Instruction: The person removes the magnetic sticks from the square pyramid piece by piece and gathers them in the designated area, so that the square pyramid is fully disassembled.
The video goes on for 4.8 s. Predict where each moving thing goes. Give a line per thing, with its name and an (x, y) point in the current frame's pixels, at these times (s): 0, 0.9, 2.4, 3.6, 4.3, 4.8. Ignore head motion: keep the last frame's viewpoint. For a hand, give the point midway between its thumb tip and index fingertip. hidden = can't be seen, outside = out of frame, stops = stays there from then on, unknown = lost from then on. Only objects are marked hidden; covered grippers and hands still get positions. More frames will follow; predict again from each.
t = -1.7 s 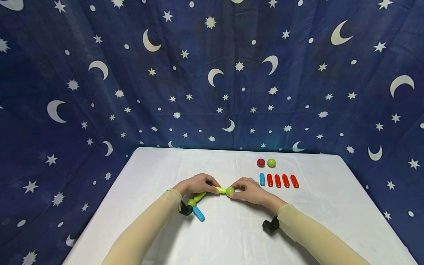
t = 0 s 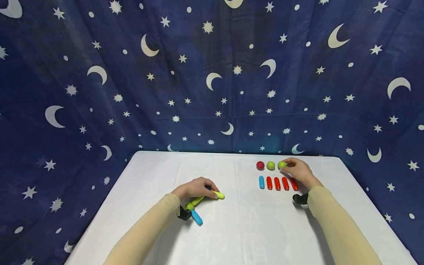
yellow magnetic stick: hidden (219, 195) (222, 196) (223, 196) (292, 173) (303, 183)
right hand: (285, 167) (285, 167) (227, 192) (225, 198) (292, 172) (306, 182)

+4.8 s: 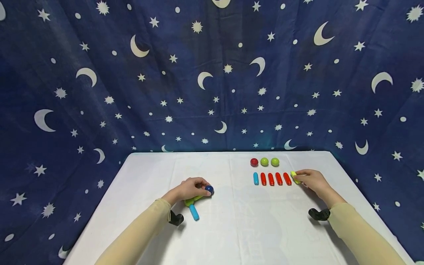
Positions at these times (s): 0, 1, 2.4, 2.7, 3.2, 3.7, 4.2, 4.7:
dark blue magnetic ball: (209, 190) (209, 191) (222, 193) (222, 193) (221, 193) (227, 188) (278, 156) (286, 161)
yellow magnetic stick: (197, 198) (197, 198) (211, 192) stops
green magnetic ball: (189, 202) (189, 202) (201, 189) stops
light blue magnetic stick: (194, 213) (194, 213) (198, 203) stops
right hand: (299, 177) (301, 178) (222, 194) (222, 195) (222, 196) (230, 190) (281, 158) (291, 162)

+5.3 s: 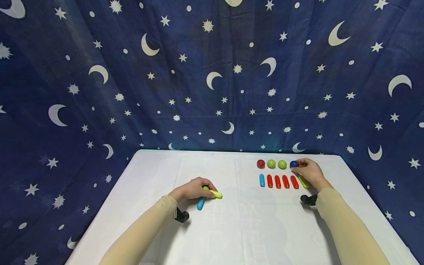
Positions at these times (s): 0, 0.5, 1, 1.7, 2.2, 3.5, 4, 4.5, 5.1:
yellow magnetic stick: (216, 194) (216, 194) (217, 195) (226, 196) (224, 195) (261, 177) (311, 178) stops
green magnetic ball: (206, 189) (206, 189) (206, 189) (216, 189) stops
light blue magnetic stick: (201, 203) (200, 203) (201, 204) (209, 202) stops
left hand: (217, 196) (217, 196) (218, 197) (228, 193) (219, 192) stops
right hand: (298, 167) (298, 167) (299, 164) (260, 163) (226, 197) (264, 176) (315, 176) (316, 180) (317, 181)

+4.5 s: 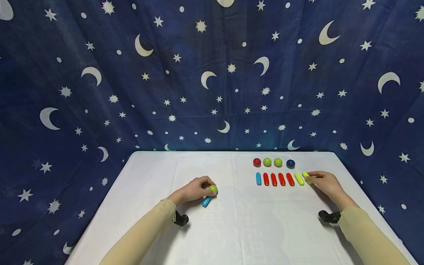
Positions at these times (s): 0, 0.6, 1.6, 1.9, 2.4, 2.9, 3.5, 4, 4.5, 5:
green magnetic ball: (213, 190) (213, 189) (225, 195) (225, 195) (225, 195) (225, 195) (237, 183) (287, 158) (304, 161) (301, 163)
light blue magnetic stick: (207, 201) (206, 200) (214, 197) stops
left hand: (217, 191) (217, 191) (226, 194) (220, 196) stops
right hand: (311, 177) (312, 177) (241, 185) (227, 195) (226, 197) (226, 197) (239, 185) (290, 158) (308, 160) (307, 163)

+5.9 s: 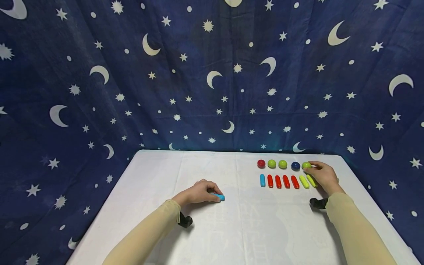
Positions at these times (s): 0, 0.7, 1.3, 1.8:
light blue magnetic stick: (219, 197) (222, 195) (248, 185) (254, 181)
left hand: (223, 199) (224, 198) (250, 186) (254, 183)
right hand: (312, 167) (318, 165) (303, 169) (282, 194)

